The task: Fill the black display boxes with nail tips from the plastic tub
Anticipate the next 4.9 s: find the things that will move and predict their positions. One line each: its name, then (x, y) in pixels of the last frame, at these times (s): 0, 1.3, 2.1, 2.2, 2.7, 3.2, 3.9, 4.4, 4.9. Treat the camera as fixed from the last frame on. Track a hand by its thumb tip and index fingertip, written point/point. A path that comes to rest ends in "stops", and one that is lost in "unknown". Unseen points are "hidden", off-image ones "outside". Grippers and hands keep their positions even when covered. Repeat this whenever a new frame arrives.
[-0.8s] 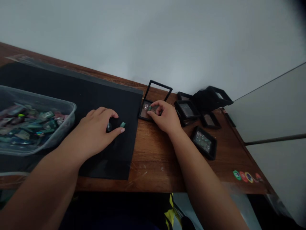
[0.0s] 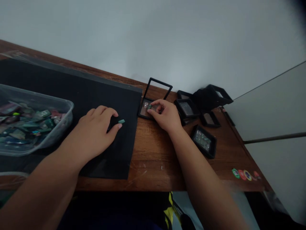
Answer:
teal nail tip: (121, 121) (121, 121) (123, 121) (123, 121) (132, 108) (132, 107) (138, 113) (139, 114) (138, 111)
left hand: (119, 123)/(117, 119) (118, 123)/(117, 120) (120, 122)/(122, 118) (121, 122)/(122, 119) (129, 113)/(130, 108) (137, 109)/(135, 110) (139, 112)/(138, 116) (140, 116)/(139, 117) (139, 116)/(137, 116)
right hand: (149, 110)/(151, 107) (156, 107)/(152, 107) (150, 107)/(150, 106) (150, 107)/(149, 109) (137, 122)/(139, 111) (137, 118)/(143, 106) (143, 118)/(132, 107) (141, 121)/(134, 110) (142, 117)/(138, 112)

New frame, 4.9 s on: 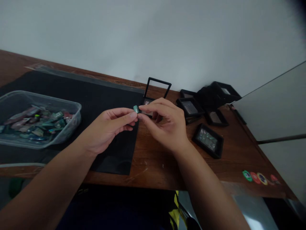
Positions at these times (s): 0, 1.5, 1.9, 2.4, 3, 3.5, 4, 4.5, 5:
teal nail tip: (136, 109) (139, 110) (139, 112) (158, 106) (152, 106) stops
silvery grey nail tip: hidden hidden hidden hidden (116, 122) (111, 118) (119, 119) (131, 121) (137, 119)
left hand: (138, 114)/(137, 115) (140, 116)/(142, 119) (139, 117)/(142, 124) (123, 112)/(124, 105) (114, 122)/(116, 114) (119, 119)/(119, 119) (131, 116)/(124, 99) (131, 122)/(138, 101) (134, 124)/(145, 106)
right hand: (140, 115)/(137, 110) (143, 116)/(136, 108) (143, 117)/(138, 108) (159, 109)/(159, 104) (153, 107)/(154, 104) (156, 108)/(157, 104) (137, 123)/(135, 113) (131, 125)/(132, 122) (126, 129)/(129, 126)

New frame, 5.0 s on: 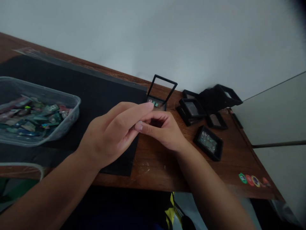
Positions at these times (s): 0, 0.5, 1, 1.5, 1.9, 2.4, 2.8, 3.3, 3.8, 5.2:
silvery grey nail tip: (143, 119) (150, 118) (147, 114) (145, 110) (142, 106) (142, 110) (143, 114) (143, 115) (143, 116) (141, 119)
left hand: (139, 123)/(157, 106) (145, 125)/(148, 117) (144, 117)/(146, 118) (143, 114)/(143, 108) (143, 114)/(140, 107) (146, 118)/(142, 115) (148, 121)/(143, 121) (151, 125)/(145, 123) (152, 122)/(145, 125) (140, 105)/(144, 123)
right hand: (133, 129)/(135, 126) (147, 124)/(148, 115) (142, 121)/(145, 116) (151, 110)/(145, 108) (144, 118)/(142, 106) (142, 122)/(142, 108) (144, 122)/(143, 113) (143, 124)/(144, 114) (139, 126)/(144, 114) (139, 132)/(137, 117)

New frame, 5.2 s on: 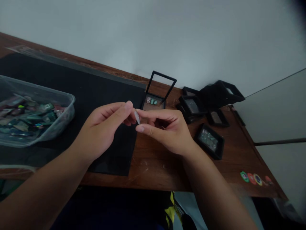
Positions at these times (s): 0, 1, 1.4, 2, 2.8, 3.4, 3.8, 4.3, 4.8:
silvery grey nail tip: (137, 117) (137, 121) (137, 122) (136, 119) (140, 120) (140, 121) (142, 121) (163, 103) (158, 103)
left hand: (136, 102)/(140, 122) (139, 109)/(138, 122) (139, 113)/(140, 124) (134, 104)/(137, 121) (137, 104)/(140, 122) (136, 108)/(140, 122) (135, 105)/(141, 122) (117, 106)/(118, 100) (108, 114)/(111, 108)
right hand: (135, 131)/(133, 115) (134, 136)/(132, 116) (134, 137)/(134, 118) (133, 139)/(135, 117) (136, 133)/(138, 116) (137, 134)/(135, 118) (137, 134)/(139, 118) (160, 108)/(164, 102) (155, 106)/(158, 103)

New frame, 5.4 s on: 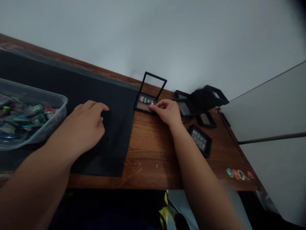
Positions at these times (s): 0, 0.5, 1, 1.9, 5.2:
left hand: (101, 115)/(107, 110) (100, 120)/(108, 108) (121, 151)/(116, 127) unknown
right hand: (150, 106)/(155, 109) (151, 106)/(153, 107) (151, 106)/(153, 107) (156, 104)/(157, 106) (154, 106)/(156, 107)

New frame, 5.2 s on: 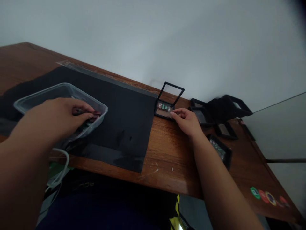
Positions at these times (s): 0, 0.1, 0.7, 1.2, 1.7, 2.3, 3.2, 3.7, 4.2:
pale pink glitter nail tip: hidden hidden (87, 102) (150, 121) (162, 123) (159, 127) (176, 110) (172, 110) (171, 110)
right hand: (170, 112)/(172, 113) (170, 113)/(172, 114) (169, 113)/(170, 114) (171, 111)/(172, 111) (167, 130)/(165, 117) (163, 138)/(157, 126) (176, 112)/(174, 109) (173, 113)/(171, 110) (172, 112)/(170, 109)

